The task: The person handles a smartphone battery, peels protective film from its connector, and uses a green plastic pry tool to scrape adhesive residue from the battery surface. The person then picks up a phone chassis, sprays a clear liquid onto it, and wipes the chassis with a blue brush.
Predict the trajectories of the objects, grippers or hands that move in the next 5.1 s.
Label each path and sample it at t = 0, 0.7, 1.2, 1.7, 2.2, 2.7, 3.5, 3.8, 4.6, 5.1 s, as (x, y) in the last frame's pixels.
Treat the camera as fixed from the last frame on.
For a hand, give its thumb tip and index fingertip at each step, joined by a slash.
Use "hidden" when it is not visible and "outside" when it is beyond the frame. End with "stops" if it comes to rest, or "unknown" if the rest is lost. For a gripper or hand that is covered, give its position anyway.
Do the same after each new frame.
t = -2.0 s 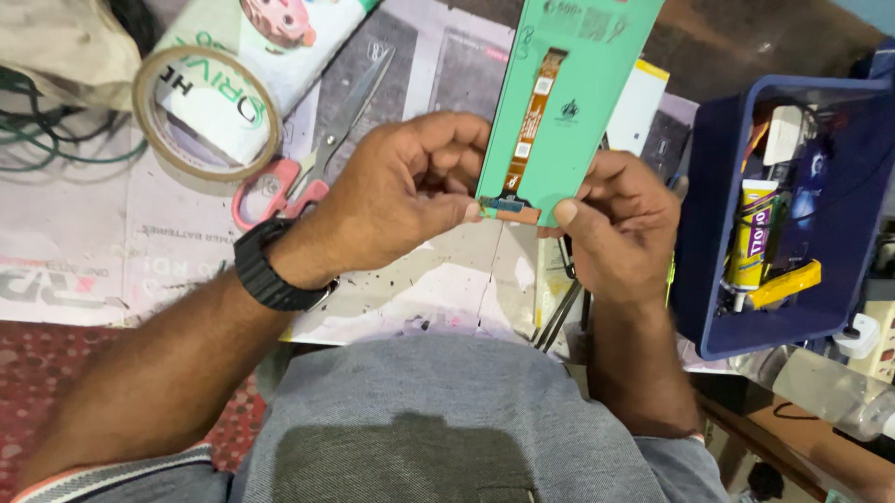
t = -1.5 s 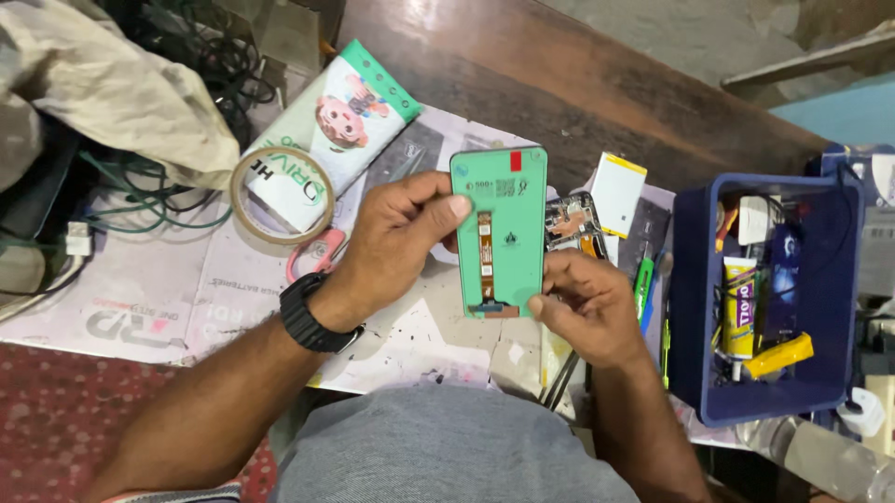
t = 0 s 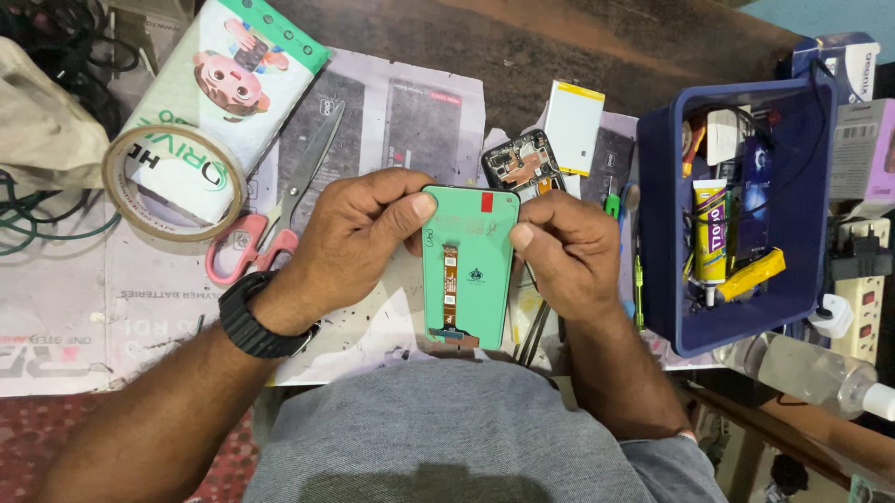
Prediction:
green-backed phone display panel: (466, 265) (465, 271) (463, 273) (463, 270) (463, 272) (460, 238) (463, 211) (480, 200) (473, 181) (474, 181)
left hand: (428, 202)/(446, 201) (440, 216)/(453, 212) (440, 219)/(452, 215) (430, 204)/(442, 211) (430, 205)/(445, 210) (407, 176)/(425, 173) (392, 160)/(417, 158) (388, 167)/(379, 139) (402, 171)/(405, 152) (399, 170)/(409, 157)
right hand: (520, 226)/(514, 238) (528, 217)/(515, 219) (523, 221)/(514, 225) (521, 223)/(512, 229) (522, 226)/(510, 229) (519, 246)/(460, 194) (533, 217)/(430, 210) (509, 255)/(476, 191) (463, 241)/(508, 179) (465, 243)/(509, 180)

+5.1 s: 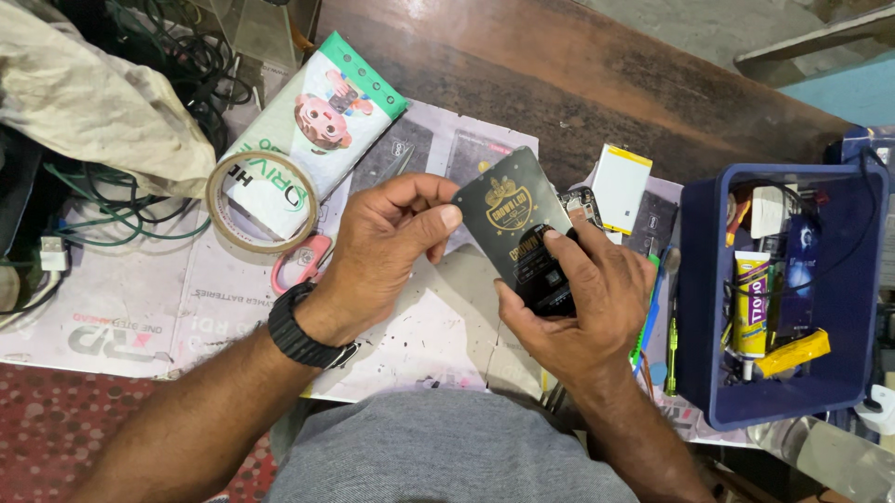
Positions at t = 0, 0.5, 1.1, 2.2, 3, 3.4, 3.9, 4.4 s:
green-backed phone display panel: (520, 232) (519, 229) (527, 230) (475, 263) (459, 269) (447, 264) stops
phone chassis with black rim: (582, 204) (582, 204) (582, 204) (582, 204) (582, 204) (582, 204) (577, 254) (623, 267)
left hand: (453, 215)/(462, 204) (453, 210)/(453, 210) (434, 202)/(434, 188) (468, 238)/(481, 234) (454, 227)/(475, 236) (435, 217)/(457, 220) (433, 219)/(455, 223) (439, 219)/(460, 227)
right hand: (504, 289)/(554, 235) (503, 284)/(554, 232) (533, 297)/(548, 224) (525, 270)/(456, 254) (506, 292)/(455, 271) (582, 293)/(637, 240) (541, 300)/(591, 240) (625, 304)/(605, 241)

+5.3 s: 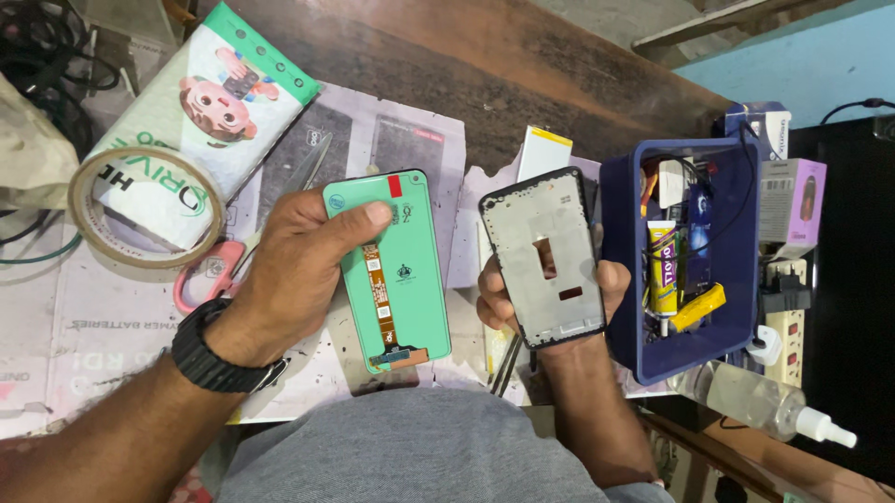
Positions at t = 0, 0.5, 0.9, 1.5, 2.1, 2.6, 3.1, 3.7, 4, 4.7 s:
green-backed phone display panel: (390, 270) (397, 271) (397, 272) (384, 264) (371, 256) (345, 263) (335, 263) (356, 296) stops
phone chassis with black rim: (547, 257) (547, 256) (541, 255) (534, 256) (528, 267) (487, 274) (494, 269) (514, 284) (514, 286) (506, 278)
left hand: (380, 213)/(405, 220) (393, 215)/(414, 218) (394, 216)/(414, 221) (375, 196)/(401, 199) (372, 245)/(380, 194) (340, 198)/(365, 185) (305, 219)/(412, 171) (316, 278)/(450, 221) stops
right hand: (616, 270)/(532, 231) (616, 264)/(529, 233) (611, 266)/(527, 236) (603, 267)/(512, 224) (564, 287)/(514, 242) (521, 287)/(470, 253) (531, 286)/(473, 249) (545, 315)/(497, 267) (544, 320)/(500, 273) (541, 307)/(493, 263)

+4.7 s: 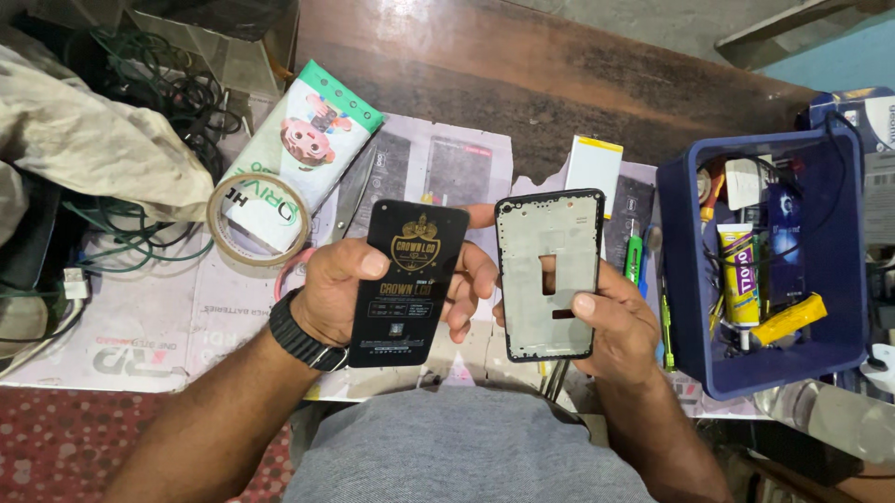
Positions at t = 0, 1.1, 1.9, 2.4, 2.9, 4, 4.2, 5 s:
green-backed phone display panel: (406, 284) (447, 266) (453, 276) (498, 237) (494, 223) stops
phone chassis with black rim: (550, 275) (591, 261) (566, 306) (660, 369) (586, 351) (456, 307) (472, 301) (440, 384)
black metal tweezers: (554, 380) (554, 380) (554, 380) (554, 380) (554, 380) (554, 380) (554, 380) (578, 326)
left hand: (372, 262)/(492, 217) (437, 245)/(442, 183) (443, 260)/(442, 214) (507, 224)/(516, 192) (516, 205)/(525, 154) (437, 269)/(489, 271) (460, 264)/(498, 266) (429, 377)/(469, 344)
right hand: (586, 304)/(539, 263) (621, 288)/(566, 242) (604, 337)/(551, 291) (688, 401)/(637, 343) (620, 381)/(571, 323) (542, 344)/(546, 309) (573, 320)/(578, 298) (561, 363)/(580, 350)

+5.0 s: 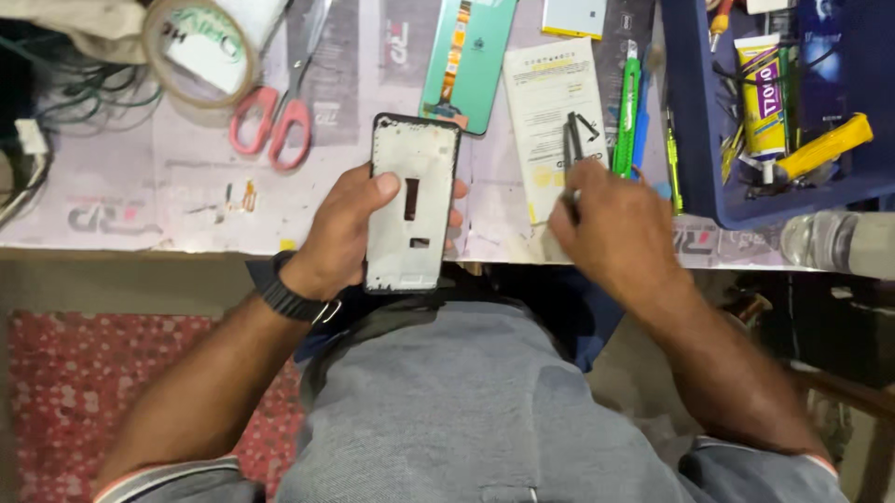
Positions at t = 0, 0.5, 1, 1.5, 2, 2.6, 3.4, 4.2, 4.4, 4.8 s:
blue toothbrush: (642, 126) (642, 126) (642, 126) (642, 126) (641, 107) (717, 45) (483, 143) (481, 135) (476, 148) (472, 153)
black metal tweezers: (573, 161) (580, 173) (582, 182) stops
left hand: (391, 179)/(444, 170) (359, 178)/(440, 168) (380, 180)/(444, 158) (376, 154)/(448, 131) (369, 148)/(442, 121) (386, 157)/(426, 103) (406, 170)/(434, 105) (412, 166)/(441, 111) stops
right hand: (555, 202)/(575, 185) (533, 224)/(544, 220) (637, 153)/(648, 141) (633, 132)/(636, 120) (650, 129)/(655, 114) (671, 72)/(678, 84) (498, 144)/(452, 125) (487, 138)/(448, 121) (489, 144)/(445, 128) (484, 141)/(440, 130)

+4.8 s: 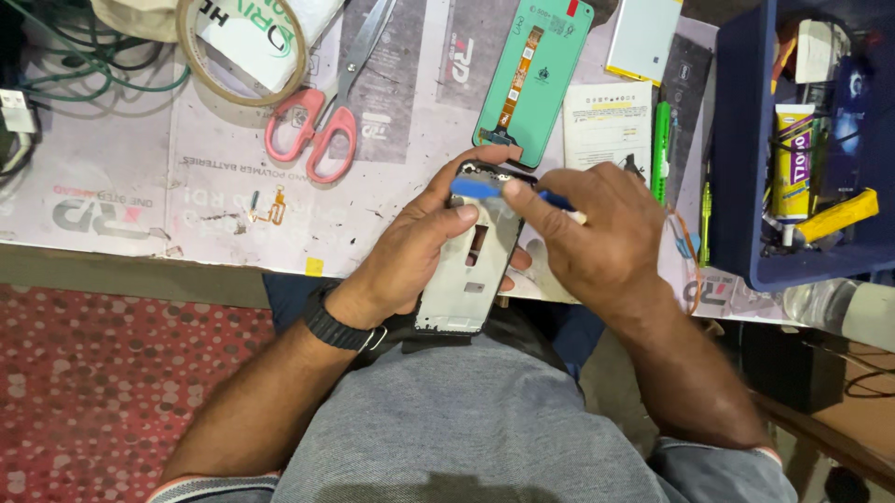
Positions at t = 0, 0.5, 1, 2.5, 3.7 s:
green-backed phone display panel: (534, 81) (534, 81) (534, 81) (534, 81) (493, 68)
phone chassis with black rim: (474, 249) (473, 250) (473, 252) (421, 235) (462, 190)
blue toothbrush: (529, 194) (537, 189) (653, 163) hidden hidden
left hand: (472, 208)/(505, 150) (474, 210)/(506, 151) (442, 186)/(502, 153) (393, 188)/(448, 160) (464, 148)/(487, 131)
right hand: (550, 189)/(514, 175) (559, 186)/(524, 175) (643, 187)/(660, 165) (524, 180)/(532, 150) (499, 53)/outside

